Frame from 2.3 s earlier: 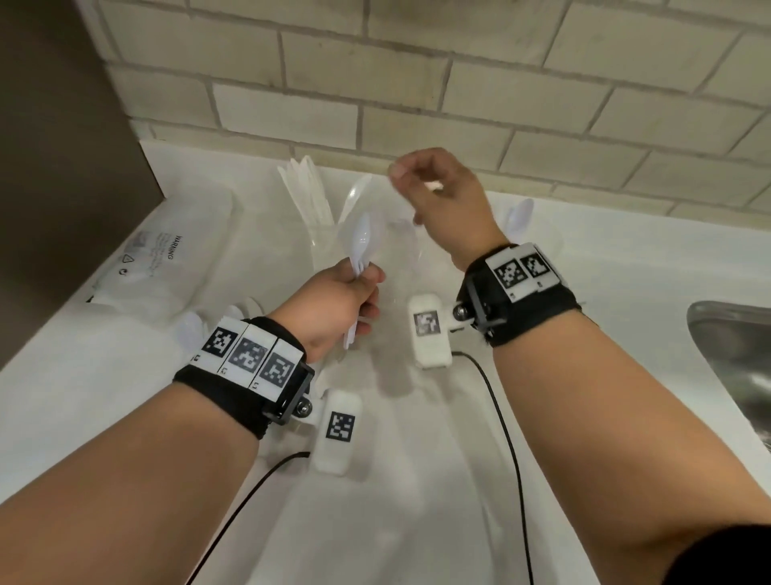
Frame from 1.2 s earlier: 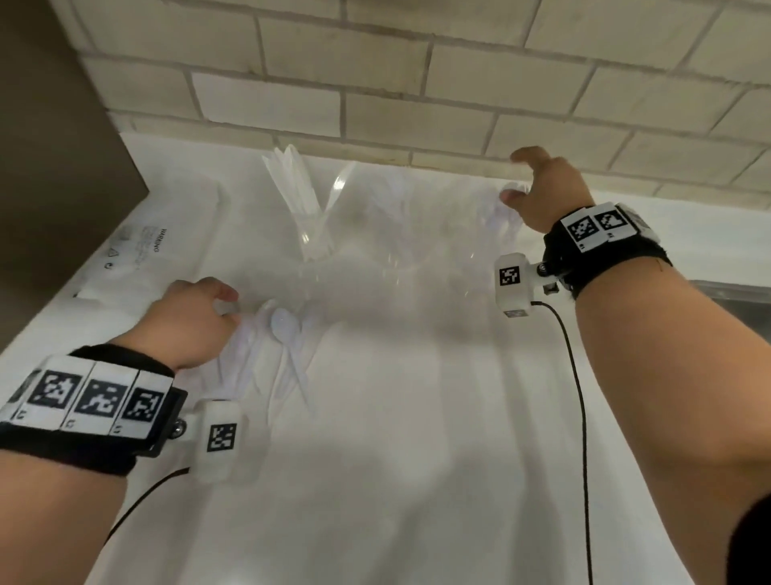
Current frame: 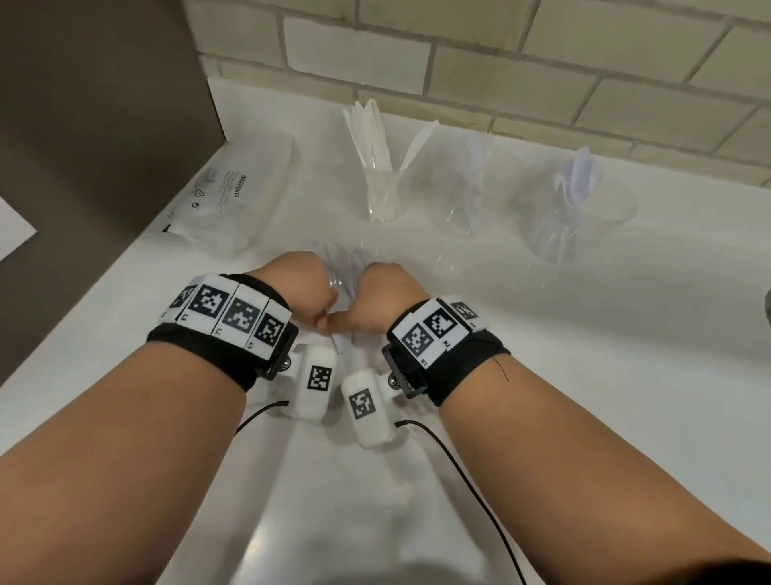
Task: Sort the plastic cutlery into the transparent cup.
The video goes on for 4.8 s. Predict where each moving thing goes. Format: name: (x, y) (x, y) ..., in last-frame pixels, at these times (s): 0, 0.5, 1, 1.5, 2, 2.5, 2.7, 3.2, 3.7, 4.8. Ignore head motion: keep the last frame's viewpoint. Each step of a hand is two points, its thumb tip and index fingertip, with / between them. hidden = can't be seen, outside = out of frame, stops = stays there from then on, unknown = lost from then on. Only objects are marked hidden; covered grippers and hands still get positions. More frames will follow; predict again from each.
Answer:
bunch of white plastic cutlery, mostly spoons: (343, 275) (349, 282) (350, 286) (350, 282) (388, 229) (419, 164) (399, 198) (398, 210) (352, 229) (355, 244)
left hand: (329, 294)/(317, 304) (313, 282)/(336, 233) (332, 301)/(353, 259) (324, 294)/(349, 262) (310, 246)/(320, 236) (358, 241)/(400, 267) (356, 234)/(399, 245) (368, 188)/(395, 233) (386, 201)/(390, 211) (391, 236)/(400, 245)
right hand: (315, 326)/(362, 309) (352, 326)/(376, 283) (366, 316)/(376, 282) (378, 306)/(378, 290) (387, 267)/(378, 245) (379, 207)/(390, 146) (359, 236)/(365, 188) (377, 267)/(372, 237) (338, 296)/(340, 287) (397, 206)/(377, 195)

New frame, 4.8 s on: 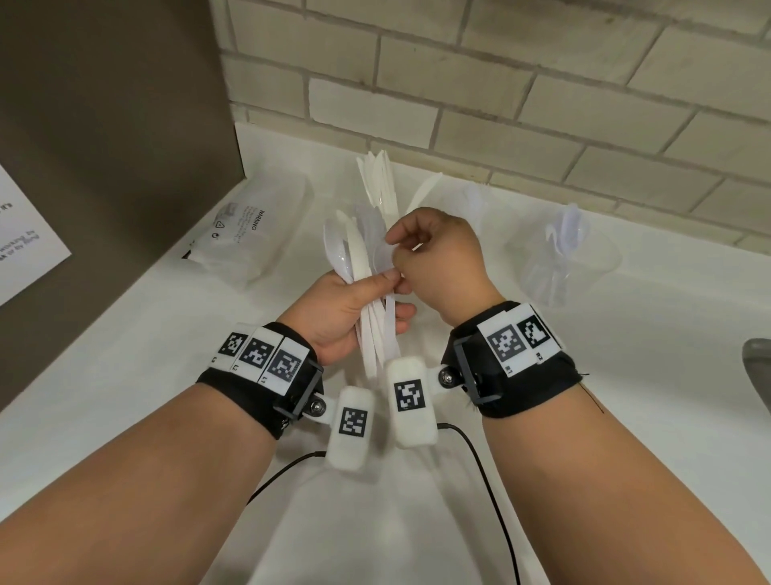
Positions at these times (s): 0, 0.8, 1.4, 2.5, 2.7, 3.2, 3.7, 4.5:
bunch of white plastic cutlery, mostly spoons: (367, 283) (363, 283) (363, 290) (371, 290) (374, 289) (353, 285) (323, 262) (361, 275)
bunch of white plastic knives: hidden hidden hidden hidden hidden (392, 274) (429, 116) (374, 172)
left hand: (398, 276)/(406, 285) (389, 304)/(402, 284) (394, 308)/(395, 291) (400, 285)/(407, 286) (405, 286)/(409, 282) (368, 262)/(389, 268) (333, 248)/(356, 245) (381, 268)/(398, 268)
right hand: (404, 250)/(388, 239) (357, 259)/(371, 270) (369, 246)/(376, 260) (359, 254)/(390, 261) (376, 250)/(392, 270) (399, 239)/(390, 247) (433, 120)/(430, 120) (361, 212)/(347, 188)

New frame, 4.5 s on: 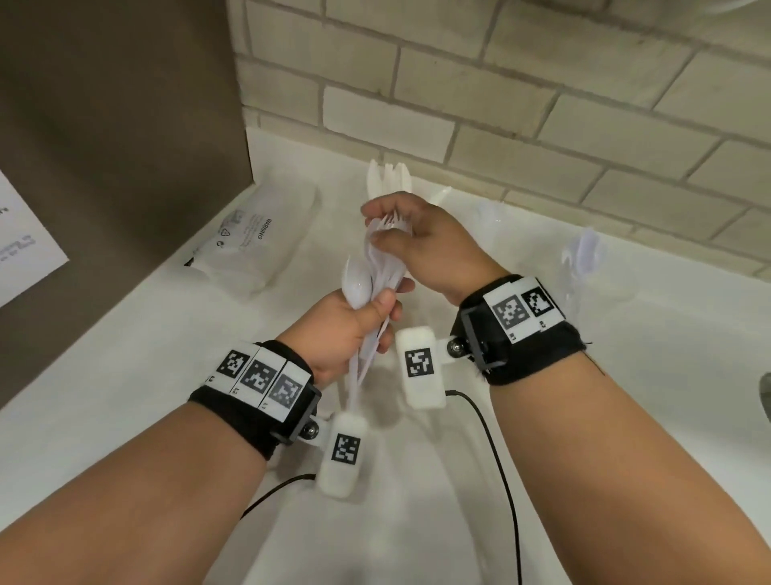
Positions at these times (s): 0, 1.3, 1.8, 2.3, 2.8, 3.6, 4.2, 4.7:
bunch of white plastic cutlery, mostly spoons: (371, 296) (380, 298) (387, 308) (365, 302) (347, 269) (380, 289) (372, 296) (373, 292)
bunch of white plastic forks: hidden (426, 236) (461, 194) (478, 180) (393, 310) (439, 250) (516, 196) (500, 219)
left hand: (392, 289)/(410, 289) (412, 297)/(413, 300) (422, 303)/(415, 325) (385, 256)/(382, 290) (373, 250)/(378, 270) (402, 290)/(407, 291) (393, 293)/(406, 299) (388, 288)/(413, 288)
right hand: (374, 230)/(361, 205) (411, 251)/(394, 215) (429, 189)/(433, 182) (453, 162)/(465, 152) (375, 340)/(377, 331) (402, 260)/(399, 235) (504, 165)/(497, 169) (499, 183)/(502, 181)

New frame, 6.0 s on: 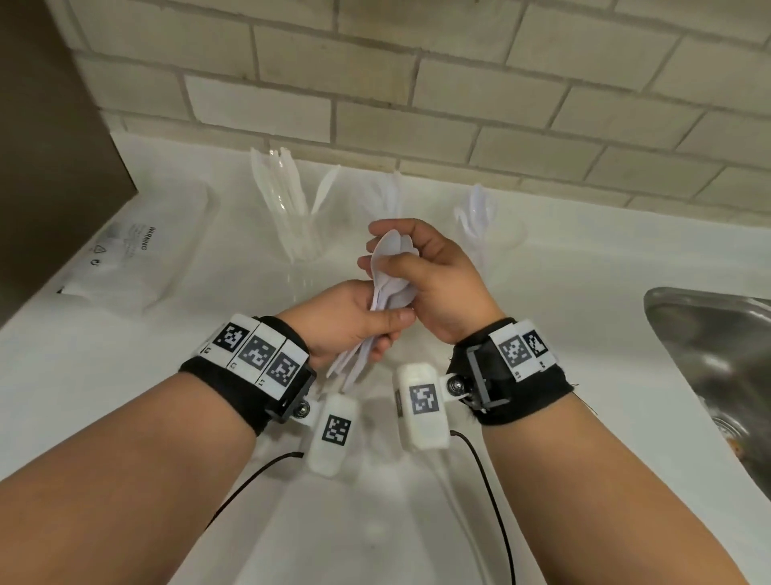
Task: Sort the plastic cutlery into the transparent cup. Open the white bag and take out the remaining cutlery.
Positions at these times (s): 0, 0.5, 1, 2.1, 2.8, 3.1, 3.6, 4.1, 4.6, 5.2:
bunch of white plastic cutlery, mostly spoons: (383, 293) (412, 278) (379, 265) (386, 273) (414, 277) (508, 155) (441, 213) (439, 238) stops
translucent white zip bag: (137, 245) (137, 245) (137, 245) (137, 245) (137, 245) (137, 245) (155, 223) (171, 234) (286, 330) (323, 353)
left hand: (412, 315)/(400, 328) (415, 309)/(416, 310) (385, 284)/(391, 287) (386, 285)/(391, 321) (385, 293)/(403, 295) (316, 273)/(324, 270) (179, 277)/(154, 233) (204, 300)/(185, 251) (321, 406)/(317, 347) (290, 344)/(281, 345)
right hand: (380, 265)/(371, 230) (428, 259)/(411, 209) (402, 258)/(404, 233) (382, 230)/(391, 219) (420, 237)/(427, 219) (543, 150)/(551, 120) (486, 209)/(489, 193) (454, 203)/(477, 164) (320, 296)/(346, 289) (326, 353)/(337, 344)

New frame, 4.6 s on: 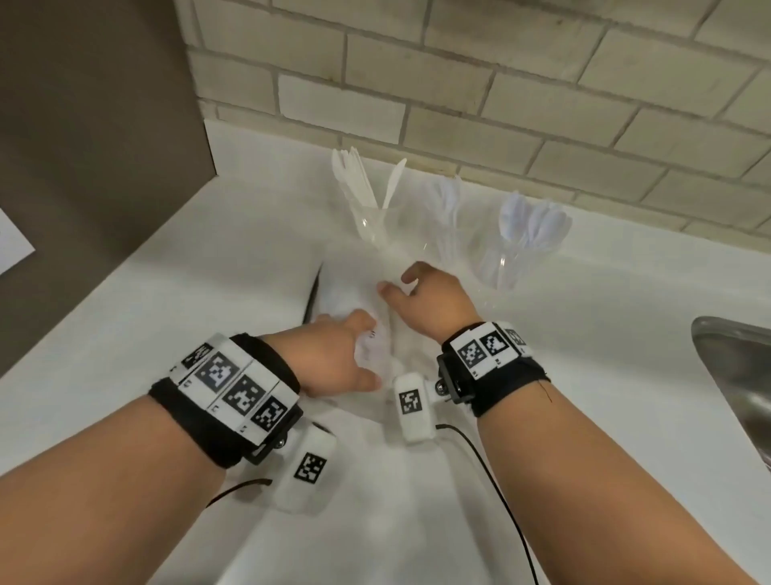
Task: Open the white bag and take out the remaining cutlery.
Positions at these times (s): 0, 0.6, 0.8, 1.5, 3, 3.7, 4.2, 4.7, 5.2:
translucent white zip bag: (353, 308) (382, 335) (382, 311) (399, 290) (430, 289) (441, 280) (415, 298) (408, 308) (397, 308)
left hand: (379, 380)/(375, 328) (352, 322)/(343, 322) (369, 260)/(366, 237) (355, 146)/(333, 142) (422, 238)/(431, 218) (414, 202)/(413, 207) (379, 235)/(380, 236) (403, 250)/(408, 262) (356, 215)/(392, 237)
right hand: (383, 282)/(404, 279) (383, 335)/(391, 329) (459, 308)/(449, 308) (511, 185)/(539, 178) (553, 144)/(563, 143) (444, 205)/(460, 225) (468, 233)/(463, 223) (449, 237)/(449, 226) (450, 291)/(422, 262)

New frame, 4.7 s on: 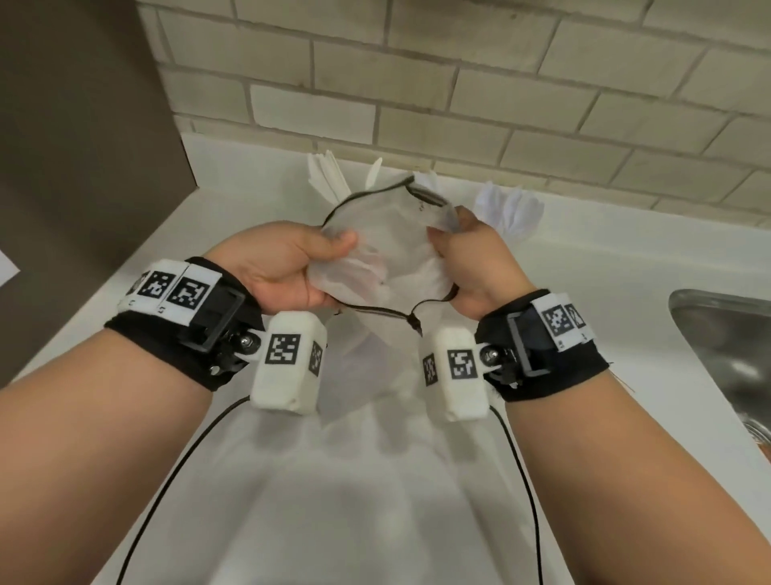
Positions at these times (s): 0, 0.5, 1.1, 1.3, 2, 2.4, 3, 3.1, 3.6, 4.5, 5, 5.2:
translucent white zip bag: (379, 296) (370, 297) (375, 314) (363, 311) (363, 311) (356, 313) (363, 319) (362, 321) (357, 342) (367, 337) (354, 334) (354, 333)
left hand: (373, 242)/(383, 255) (330, 213)/(367, 233) (361, 310)/(325, 230) (360, 305)/(308, 220) (350, 275)/(338, 250) (353, 343)/(324, 278) (333, 329)/(352, 257) (326, 343)/(337, 276) (322, 332)/(350, 315) (362, 356)/(344, 325) (355, 351)/(343, 334) (361, 367)/(351, 325)
right hand: (422, 229)/(421, 218) (426, 281)/(396, 253) (404, 301)/(388, 256) (379, 343)/(376, 260) (402, 334)/(377, 282) (398, 333)/(376, 291) (390, 339)/(380, 295) (410, 335)/(390, 292) (394, 315)/(364, 307) (407, 355)/(381, 298) (362, 344)/(367, 321) (340, 360)/(359, 330)

